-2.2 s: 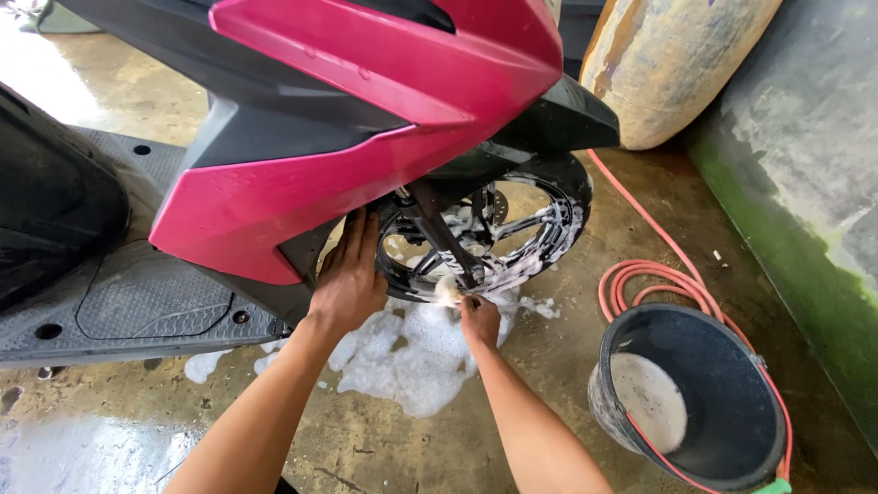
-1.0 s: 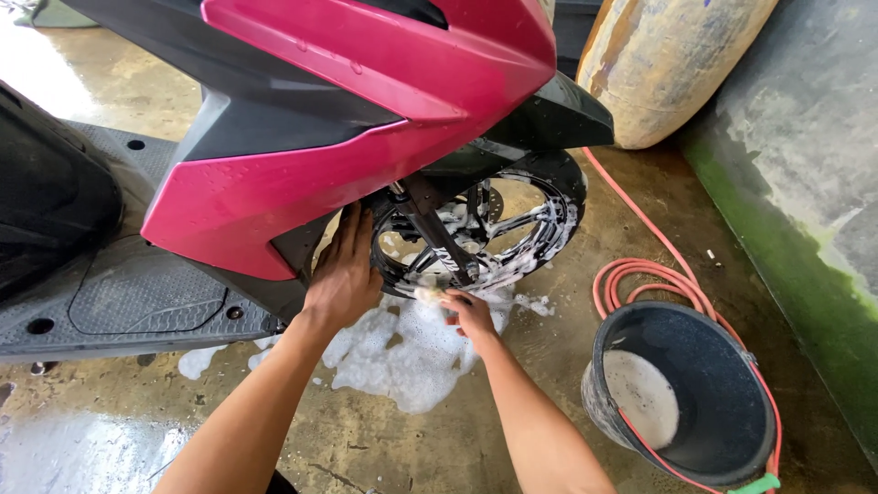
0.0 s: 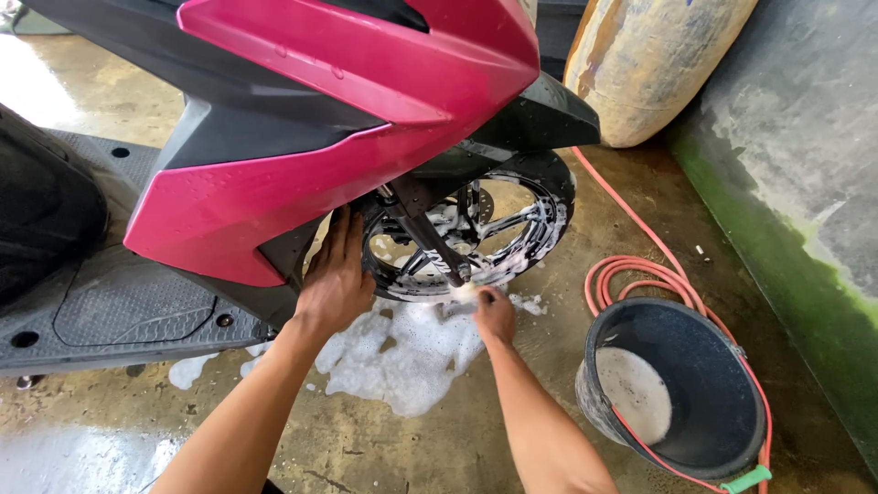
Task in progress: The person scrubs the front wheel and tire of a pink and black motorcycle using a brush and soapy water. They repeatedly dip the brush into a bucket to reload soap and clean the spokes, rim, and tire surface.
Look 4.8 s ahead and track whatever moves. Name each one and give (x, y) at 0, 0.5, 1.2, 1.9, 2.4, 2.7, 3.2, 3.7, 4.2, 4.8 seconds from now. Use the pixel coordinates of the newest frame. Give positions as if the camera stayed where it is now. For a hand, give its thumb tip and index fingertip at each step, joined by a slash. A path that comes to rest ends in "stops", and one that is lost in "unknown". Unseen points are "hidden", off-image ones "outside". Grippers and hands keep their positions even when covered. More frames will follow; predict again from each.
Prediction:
small wooden-handled brush: (472, 292) (493, 284) (468, 295) (443, 295) (433, 296) (426, 296) (414, 293) (407, 295) (408, 295) (423, 296)
right hand: (477, 297)/(474, 293) (498, 296)/(493, 288) (473, 302)/(467, 295) (453, 311)/(445, 300) (441, 301)/(438, 296) (438, 304)/(438, 297) (429, 302)/(427, 293) (426, 300)/(425, 293) (430, 301)/(427, 293) (441, 301)/(441, 294)

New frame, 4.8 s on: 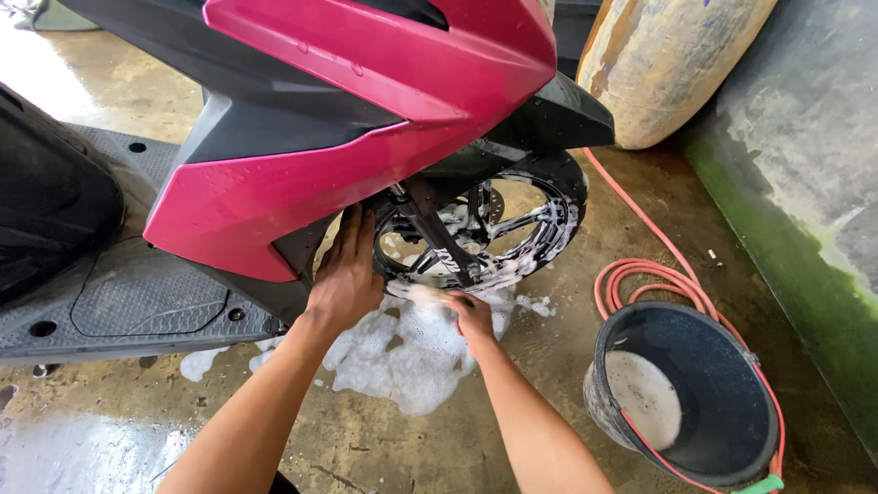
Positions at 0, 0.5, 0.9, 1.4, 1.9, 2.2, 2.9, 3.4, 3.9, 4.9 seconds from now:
small wooden-handled brush: (432, 295) (433, 295) (457, 295) (488, 291) (486, 294) (454, 291) (449, 291) (450, 292) (475, 298) (707, 305)
left hand: (372, 282)/(368, 215) (373, 279)/(369, 215) (371, 277)/(367, 214) (372, 278)/(369, 217) (373, 278)/(368, 217) (373, 277)/(368, 216) (375, 277)/(367, 216) (375, 276)/(371, 215) (380, 279)/(373, 217) (570, 384)/(617, 350)
right hand: (450, 300)/(450, 294) (444, 301)/(446, 294) (463, 302)/(459, 296) (491, 298)/(486, 289) (486, 302)/(479, 294) (464, 303)/(459, 292) (457, 298)/(454, 290) (461, 301)/(458, 293) (482, 306)/(474, 299) (753, 293)/(744, 294)

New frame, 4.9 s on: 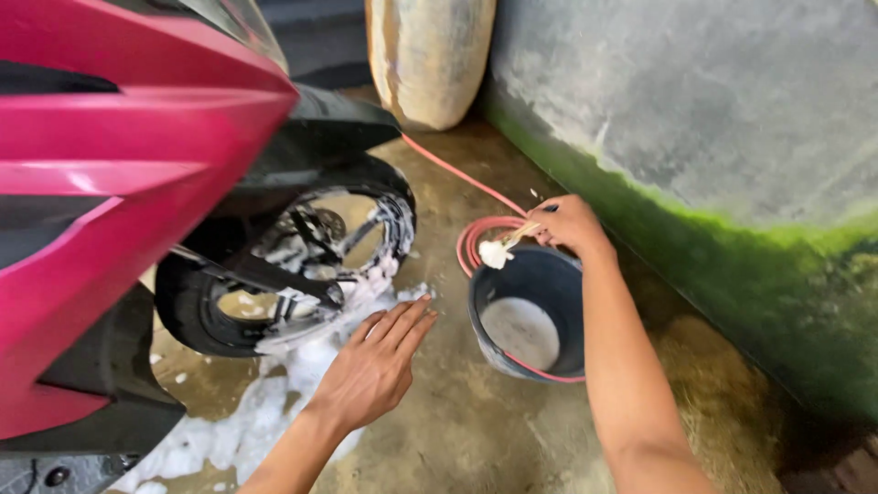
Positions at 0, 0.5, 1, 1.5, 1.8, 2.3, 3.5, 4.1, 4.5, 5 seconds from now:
small wooden-handled brush: (512, 240) (507, 313) (502, 315) (522, 281) (520, 289) (522, 289) (339, 356) (290, 340) (287, 342) (279, 348)
left hand: (406, 356)/(427, 311) (408, 368)/(432, 323) (407, 372)/(432, 324) (405, 370)/(428, 323) (402, 372)/(427, 323) (400, 375)/(425, 327) (230, 366)/(214, 310) (233, 377)/(210, 320) stops
right hand: (534, 218)/(531, 220) (503, 307)/(511, 315) (508, 311)/(510, 316) (531, 254)/(531, 268) (528, 264)/(530, 278) (529, 266)/(530, 278) (352, 338)/(355, 341) (304, 335)/(299, 330) (299, 337)/(296, 332) (297, 334)/(288, 330)

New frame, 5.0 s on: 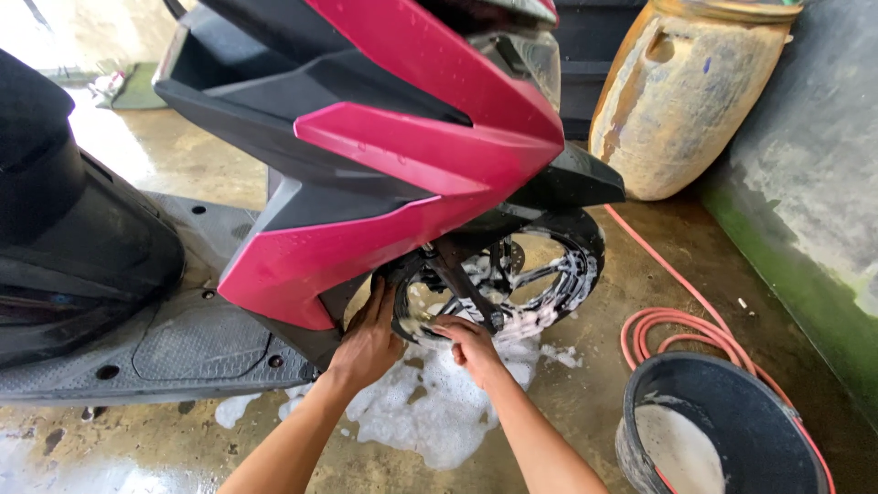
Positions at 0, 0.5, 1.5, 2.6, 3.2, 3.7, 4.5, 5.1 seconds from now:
small wooden-handled brush: (427, 329) (427, 320) (424, 308) (422, 318) (429, 309) (430, 310) (425, 320) (450, 340)
right hand: (445, 325)/(438, 318) (444, 326)/(438, 319) (454, 317)/(451, 306) (446, 322)/(440, 312) (449, 315)/(445, 305) (448, 314)/(443, 306) (443, 325)/(438, 319) (457, 346)/(451, 340)

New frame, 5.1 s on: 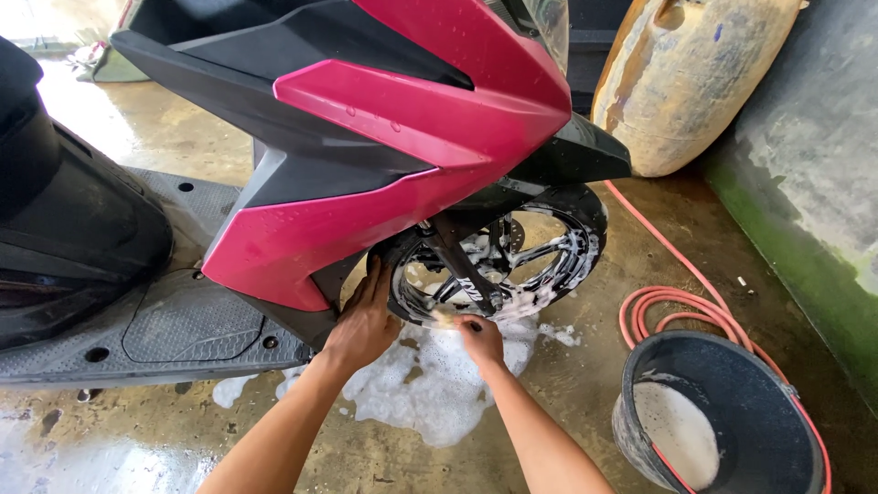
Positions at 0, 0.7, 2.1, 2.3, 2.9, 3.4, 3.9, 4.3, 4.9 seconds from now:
small wooden-handled brush: (453, 320) (458, 324) (443, 319) (439, 317) (439, 317) (437, 316) (429, 311) (422, 298) (432, 290)
right hand: (459, 326)/(454, 321) (463, 333)/(457, 327) (453, 323)/(453, 319) (444, 321)/(443, 319) (449, 334)/(441, 326) (444, 327)/(439, 320) (433, 316)/(434, 312) (441, 301)/(437, 294) (455, 295)/(453, 285)

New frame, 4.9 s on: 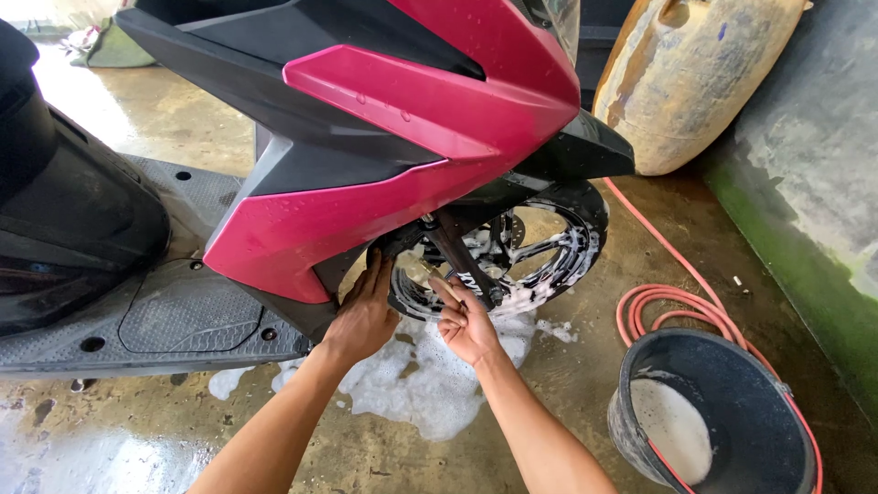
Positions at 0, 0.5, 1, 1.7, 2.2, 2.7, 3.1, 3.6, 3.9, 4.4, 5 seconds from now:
small wooden-handled brush: (434, 283) (430, 281) (431, 283) (430, 288) (422, 291) (427, 301) (433, 312) (460, 314) (457, 316) (455, 317) (444, 314)
right hand: (456, 289)/(455, 278) (453, 288)/(450, 279) (454, 292)/(450, 279) (448, 292)/(447, 285) (442, 299)/(441, 292) (432, 309)/(432, 302) (442, 320)/(444, 314) (461, 324)/(457, 318) (461, 326)/(455, 319) (458, 328)/(452, 321) (450, 321)/(451, 316)

